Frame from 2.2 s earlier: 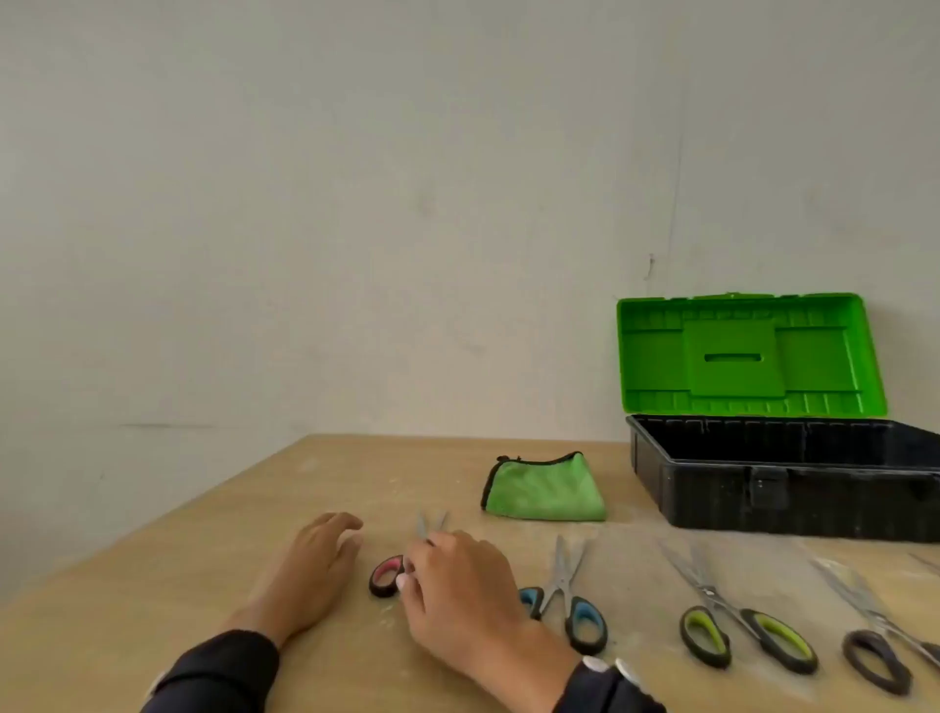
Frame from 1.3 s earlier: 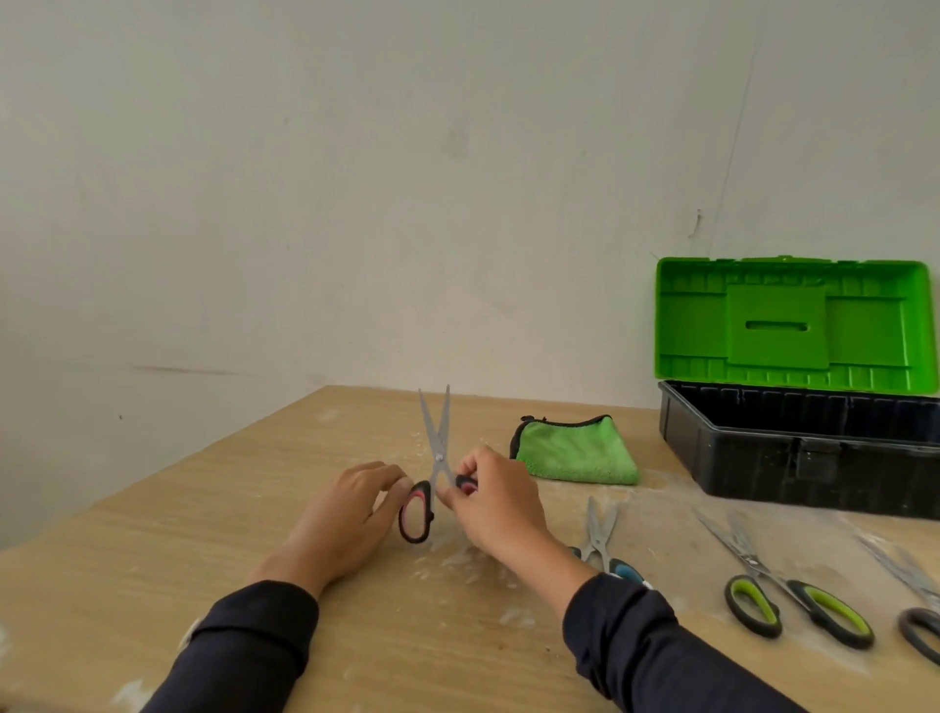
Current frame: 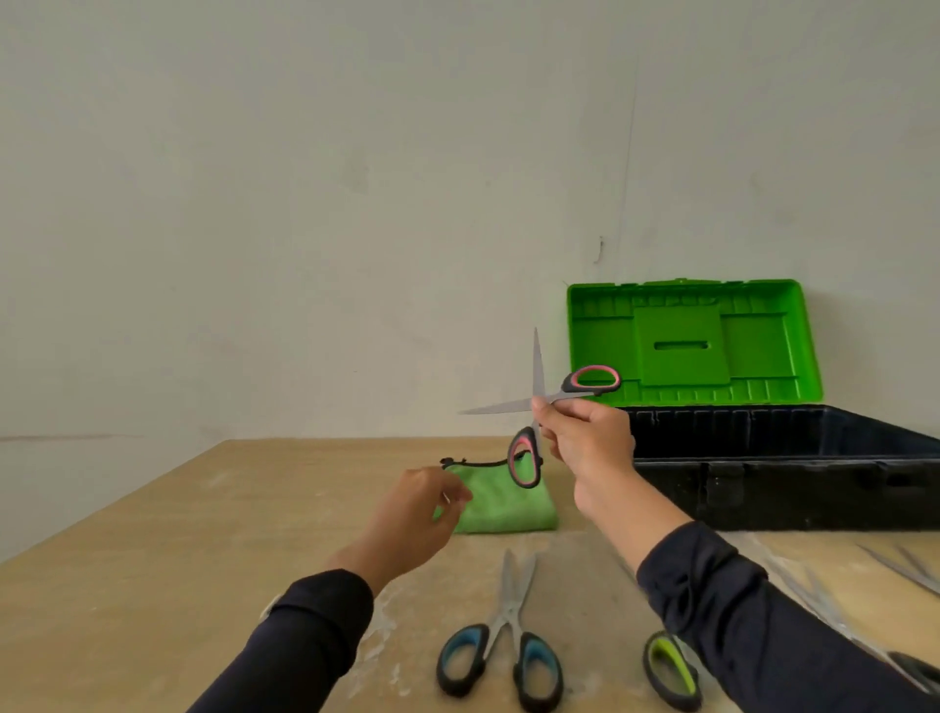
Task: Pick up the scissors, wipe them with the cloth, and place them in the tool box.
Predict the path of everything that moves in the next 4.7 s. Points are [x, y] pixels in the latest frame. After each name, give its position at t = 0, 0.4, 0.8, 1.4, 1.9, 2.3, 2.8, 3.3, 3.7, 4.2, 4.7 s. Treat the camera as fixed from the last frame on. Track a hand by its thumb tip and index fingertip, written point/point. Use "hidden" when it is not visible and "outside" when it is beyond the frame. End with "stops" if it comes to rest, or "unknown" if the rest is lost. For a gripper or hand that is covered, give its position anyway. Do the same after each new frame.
pink and black handled scissors: [538, 404] [560, 421] [560, 420] [536, 404] [545, 389] [529, 400] [557, 375] [549, 375] [543, 376] [541, 380] [551, 367]
green cloth with black trim: [502, 498] [505, 487] [497, 441] [508, 474] [508, 476] [509, 476] [491, 463] [510, 467] [515, 466] [506, 474] [504, 468]
left hand: [460, 492]/[471, 488] [491, 492]/[492, 490] [479, 416]/[484, 429] [521, 411]/[532, 425] [519, 421]/[525, 419] [529, 428]/[526, 415] [514, 408]/[517, 398] [525, 404]/[524, 394] [536, 406]/[533, 387] [535, 404]/[536, 394] [518, 396]/[519, 385]
right hand: [529, 398]/[538, 410] [551, 411]/[561, 419] [550, 413]/[562, 419] [525, 408]/[528, 398] [537, 393]/[546, 393] [523, 410]/[525, 401] [551, 382]/[558, 380] [546, 385]/[552, 375] [538, 392]/[540, 375] [541, 392]/[543, 371] [545, 374]/[552, 364]

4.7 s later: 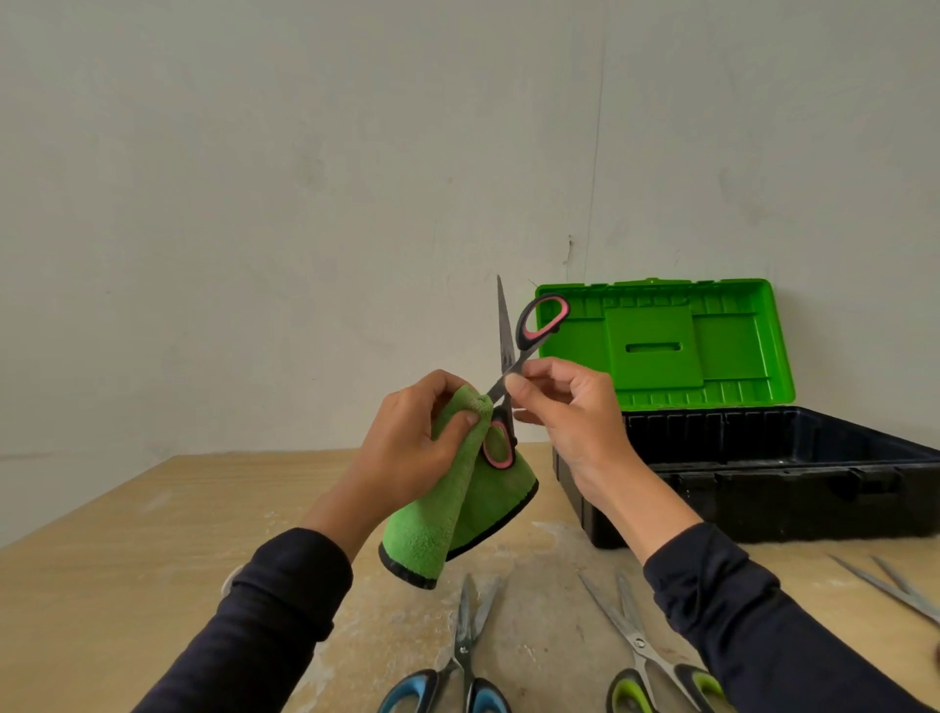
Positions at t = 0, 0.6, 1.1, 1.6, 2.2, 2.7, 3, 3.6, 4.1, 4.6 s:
pink and black handled scissors: [508, 376] [503, 376] [509, 381] [519, 401] [518, 414] [502, 407] [523, 411] [539, 410] [516, 417] [549, 408]
green cloth with black trim: [457, 490] [438, 469] [449, 489] [404, 443] [454, 484] [460, 485] [445, 487] [440, 497] [455, 501] [446, 496]
left hand: [473, 408]/[474, 396] [460, 395]/[461, 383] [478, 415]/[475, 401] [402, 364]/[393, 353] [490, 427]/[491, 417] [496, 427]/[498, 416] [485, 421]/[487, 412] [483, 425]/[481, 413] [497, 437]/[497, 422] [484, 430]/[484, 419]
right hand: [502, 383]/[508, 373] [503, 382]/[506, 376] [508, 381]/[515, 378] [514, 395]/[521, 405] [507, 423]/[518, 416] [497, 423]/[502, 417] [519, 409]/[528, 405] [532, 404]/[542, 400] [513, 423]/[519, 417] [545, 403]/[555, 400]

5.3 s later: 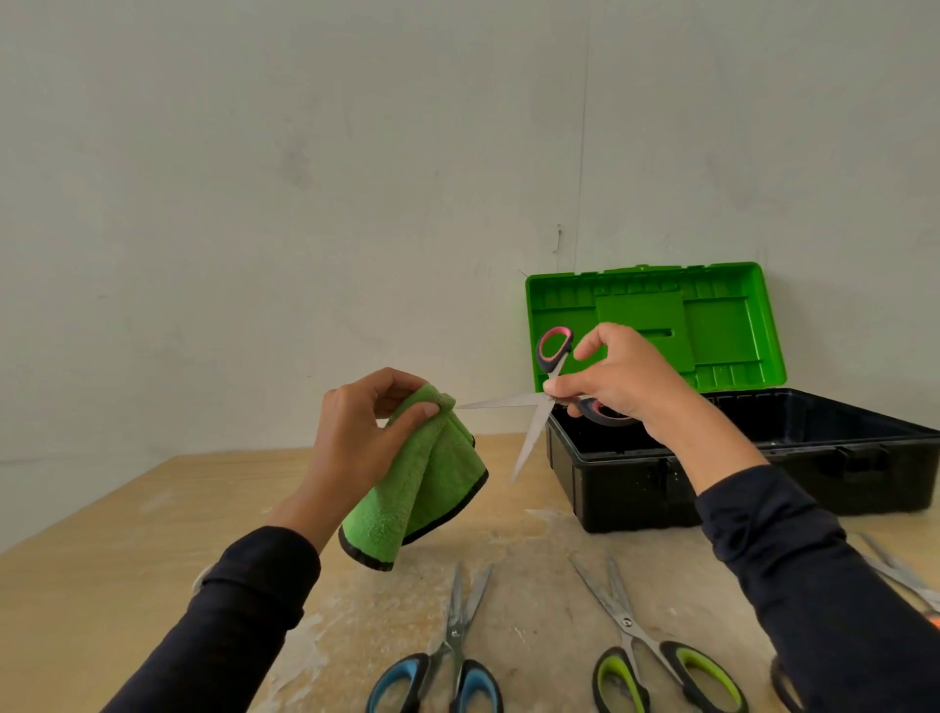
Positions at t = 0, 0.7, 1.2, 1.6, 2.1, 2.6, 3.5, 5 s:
pink and black handled scissors: [548, 397] [523, 415] [513, 428] [492, 410] [487, 406] [494, 395] [473, 394] [520, 393]
green cloth with black trim: [417, 476] [413, 472] [410, 474] [406, 474] [403, 471] [411, 475] [428, 480] [387, 449]
left hand: [435, 407]/[431, 389] [424, 398]/[415, 381] [421, 402]/[413, 387] [416, 402]/[408, 387] [404, 393]/[395, 388] [409, 398]/[403, 398] [457, 399]/[446, 398] [408, 378]/[391, 363]
right hand: [544, 386]/[566, 364] [524, 434]/[507, 424] [520, 413]/[507, 419] [524, 420]/[515, 406] [494, 400]/[492, 407] [495, 370]/[503, 387] [463, 389]/[470, 383] [509, 381]/[512, 387]

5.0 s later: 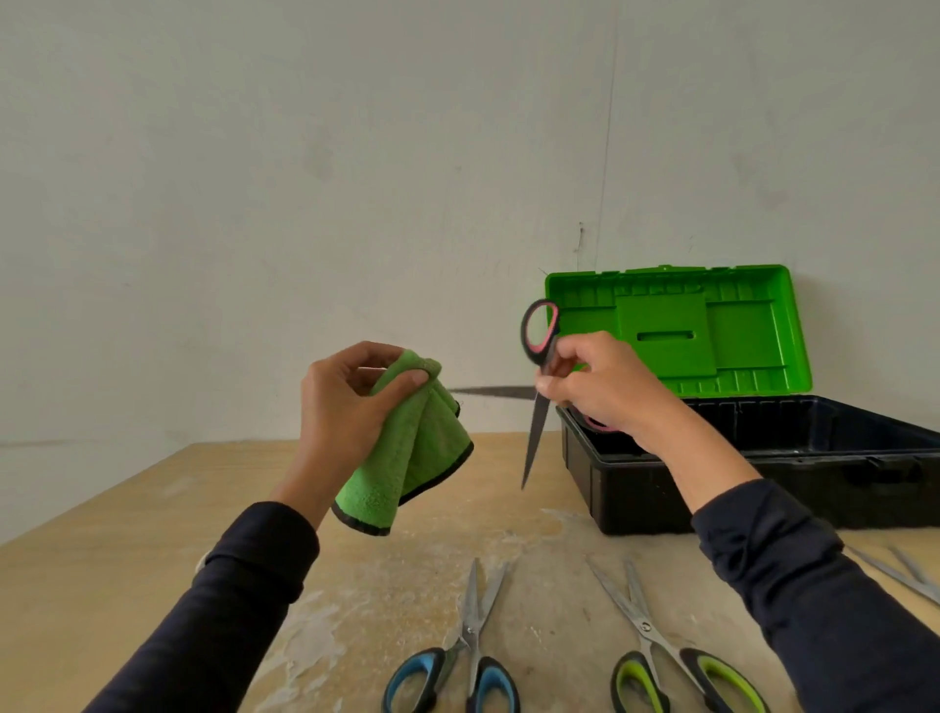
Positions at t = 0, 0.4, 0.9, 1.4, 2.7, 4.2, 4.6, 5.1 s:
pink and black handled scissors: [542, 391] [522, 412] [512, 404] [492, 397] [518, 400] [482, 405] [457, 393] [459, 391]
green cloth with black trim: [407, 442] [450, 450] [459, 480] [449, 474] [432, 467] [409, 523] stops
left hand: [430, 372]/[413, 357] [480, 399]/[471, 377] [479, 410]/[489, 394] [492, 420]/[484, 406] [466, 408]/[470, 398] [476, 440]/[476, 433] [463, 427]/[461, 418] [461, 421]/[463, 415]
right hand: [531, 378]/[534, 384] [511, 407]/[520, 413] [506, 408]/[514, 411] [488, 404]/[491, 401] [514, 394]/[518, 389] [531, 388]/[525, 394] [501, 390]/[518, 385] [486, 439]/[502, 407]

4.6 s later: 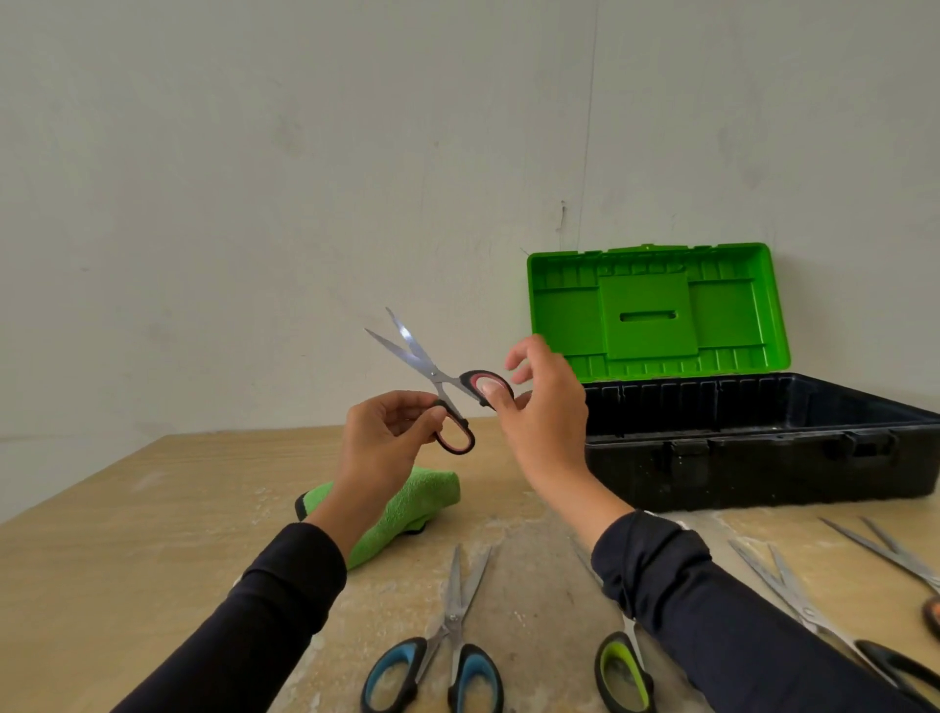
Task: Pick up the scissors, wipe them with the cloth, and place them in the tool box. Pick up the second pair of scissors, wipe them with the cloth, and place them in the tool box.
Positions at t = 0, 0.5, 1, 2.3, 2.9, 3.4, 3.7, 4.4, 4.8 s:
pink and black handled scissors: [436, 376] [439, 374] [574, 363] [638, 437] hidden hidden hidden hidden hidden
blue and black handled scissors: [452, 620] [452, 620] [452, 620] [452, 620] [452, 620] [442, 627] [460, 543] [450, 454] [449, 451]
left hand: [444, 412]/[441, 402] [441, 405]/[443, 399] [513, 460]/[519, 449] [532, 474]/[541, 463] [400, 566]/[424, 547] [401, 584]/[413, 566] [423, 576]/[416, 591] [405, 503]/[414, 501] [404, 491]/[410, 494]
right hand: [482, 373]/[499, 367] [468, 423]/[484, 390] [602, 377]/[600, 378] [625, 380]/[627, 391] [467, 543]/[470, 556] [447, 635]/[484, 648] [467, 556]/[481, 600] [458, 463]/[472, 458] [434, 453]/[451, 461]

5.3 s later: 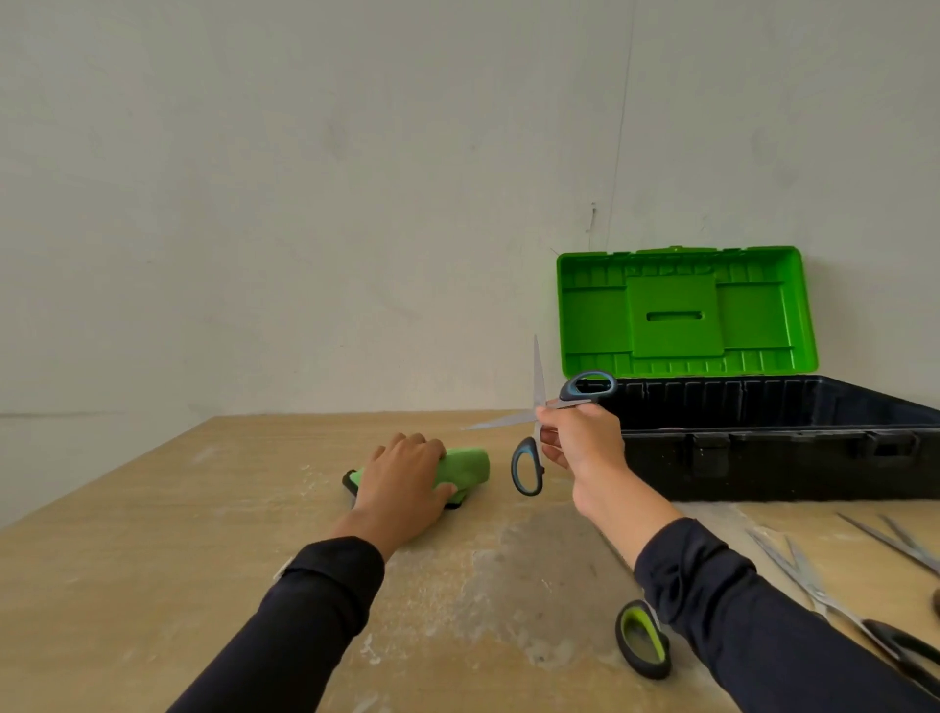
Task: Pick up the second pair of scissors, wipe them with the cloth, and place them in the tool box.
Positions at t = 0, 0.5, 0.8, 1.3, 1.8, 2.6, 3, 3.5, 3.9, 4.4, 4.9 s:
green cloth with black trim: [444, 473] [451, 451] [467, 472] [463, 488] [465, 488] [474, 488] [466, 481] [425, 450] [473, 465] [472, 478] [467, 480]
blue and black handled scissors: [539, 415] [523, 414] [514, 408] [499, 417] [498, 412] [505, 398] [523, 380] [545, 394] [522, 423] [525, 426] [519, 416]
left hand: [453, 471]/[445, 445] [431, 415]/[454, 399] [449, 432]/[490, 416] [488, 428]/[490, 424] [493, 422]/[493, 418] [498, 415]/[497, 416] [486, 410]/[486, 410] [420, 376]/[417, 371] [488, 406]/[492, 400] [508, 444]/[504, 426] [501, 434]/[500, 429]
right hand: [536, 410]/[540, 410] [520, 402]/[523, 402] [509, 407]/[512, 400] [494, 418]/[496, 410] [495, 416]/[497, 409] [500, 401]/[506, 397] [522, 378]/[528, 375] [538, 385]/[544, 398] [510, 429]/[522, 432] [519, 432]/[519, 421] [514, 416]/[519, 413]

